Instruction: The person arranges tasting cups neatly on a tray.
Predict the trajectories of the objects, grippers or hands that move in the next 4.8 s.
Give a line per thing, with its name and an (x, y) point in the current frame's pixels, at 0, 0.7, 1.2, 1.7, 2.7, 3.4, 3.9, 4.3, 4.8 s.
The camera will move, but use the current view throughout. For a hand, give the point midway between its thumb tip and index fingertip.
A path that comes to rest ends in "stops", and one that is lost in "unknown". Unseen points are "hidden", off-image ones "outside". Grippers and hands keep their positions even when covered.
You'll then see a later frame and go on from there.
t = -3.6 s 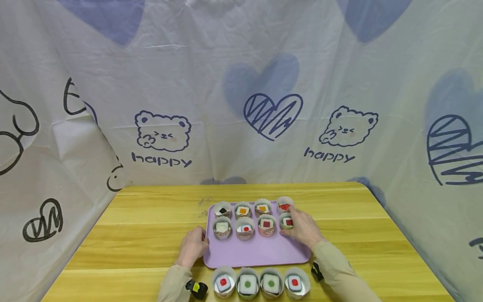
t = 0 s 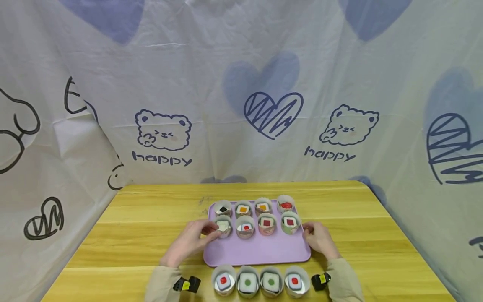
tasting cup with red-dot sushi: (224, 280) (224, 280) (224, 280) (224, 280) (223, 280) (222, 275) (220, 263) (218, 255) (219, 249)
left hand: (219, 228) (232, 243) (230, 263) (232, 271) (230, 275) (227, 270) (224, 257) (224, 249) (223, 245)

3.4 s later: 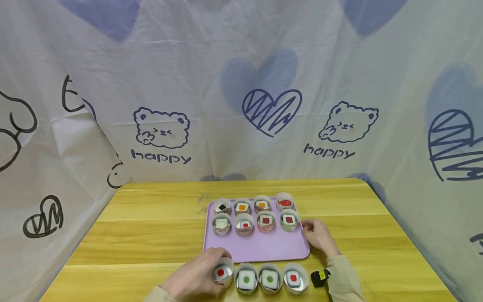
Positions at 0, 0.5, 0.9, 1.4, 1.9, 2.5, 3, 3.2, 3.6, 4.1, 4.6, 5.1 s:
tasting cup with red-dot sushi: (221, 273) (219, 260) (217, 253) (218, 247) stops
left hand: (226, 267) (223, 255) (222, 247) (222, 243) (224, 241) (224, 241) (225, 243) (225, 242) (225, 240) (225, 240) (225, 245) (235, 259)

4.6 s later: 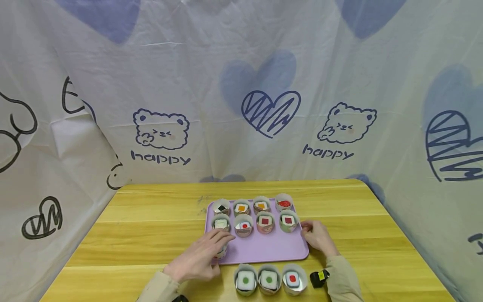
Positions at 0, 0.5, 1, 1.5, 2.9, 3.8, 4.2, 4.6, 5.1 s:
tasting cup with green-dot sushi: (245, 279) (245, 279) (245, 279) (245, 279) (245, 280) (243, 274) (242, 263) (242, 254) (241, 248)
left hand: (225, 246) (234, 260) (244, 267) (246, 271) (247, 274) (245, 268) (243, 257) (243, 249) (243, 244)

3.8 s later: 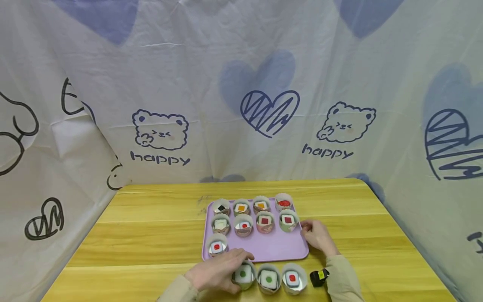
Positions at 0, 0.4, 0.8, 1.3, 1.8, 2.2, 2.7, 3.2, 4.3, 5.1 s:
tasting cup with green-dot sushi: (243, 273) (242, 263) (242, 254) (241, 248) (243, 245) (247, 244) stops
left hand: (245, 268) (242, 257) (243, 249) (243, 244) (244, 240) (244, 239) (242, 239) (238, 240) (205, 222) (205, 223)
right hand: (297, 225) (297, 225) (297, 225) (297, 225) (298, 225) (297, 225) (298, 225) (298, 225) (298, 226) (276, 236)

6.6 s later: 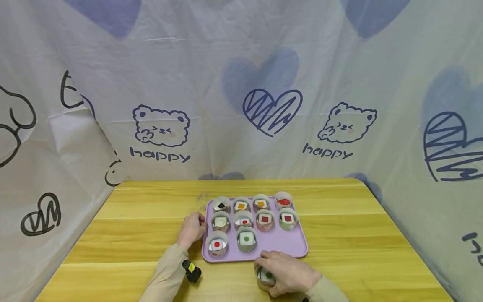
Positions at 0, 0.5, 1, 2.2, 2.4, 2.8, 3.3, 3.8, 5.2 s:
tasting cup with green-dot sushi: (268, 275) (269, 264) (271, 248) (270, 238) stops
right hand: (260, 275) (261, 263) (263, 246) (261, 233) (262, 232) (263, 233) (263, 233) (268, 253) (280, 277)

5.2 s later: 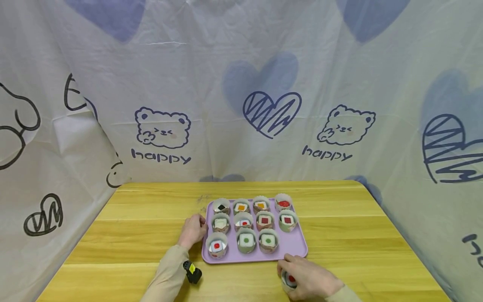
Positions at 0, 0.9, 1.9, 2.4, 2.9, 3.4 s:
tasting cup with red-dot sushi: (292, 279) (293, 266) (295, 244) (294, 240) stops
right hand: (280, 278) (283, 266) (284, 241) (283, 237) stops

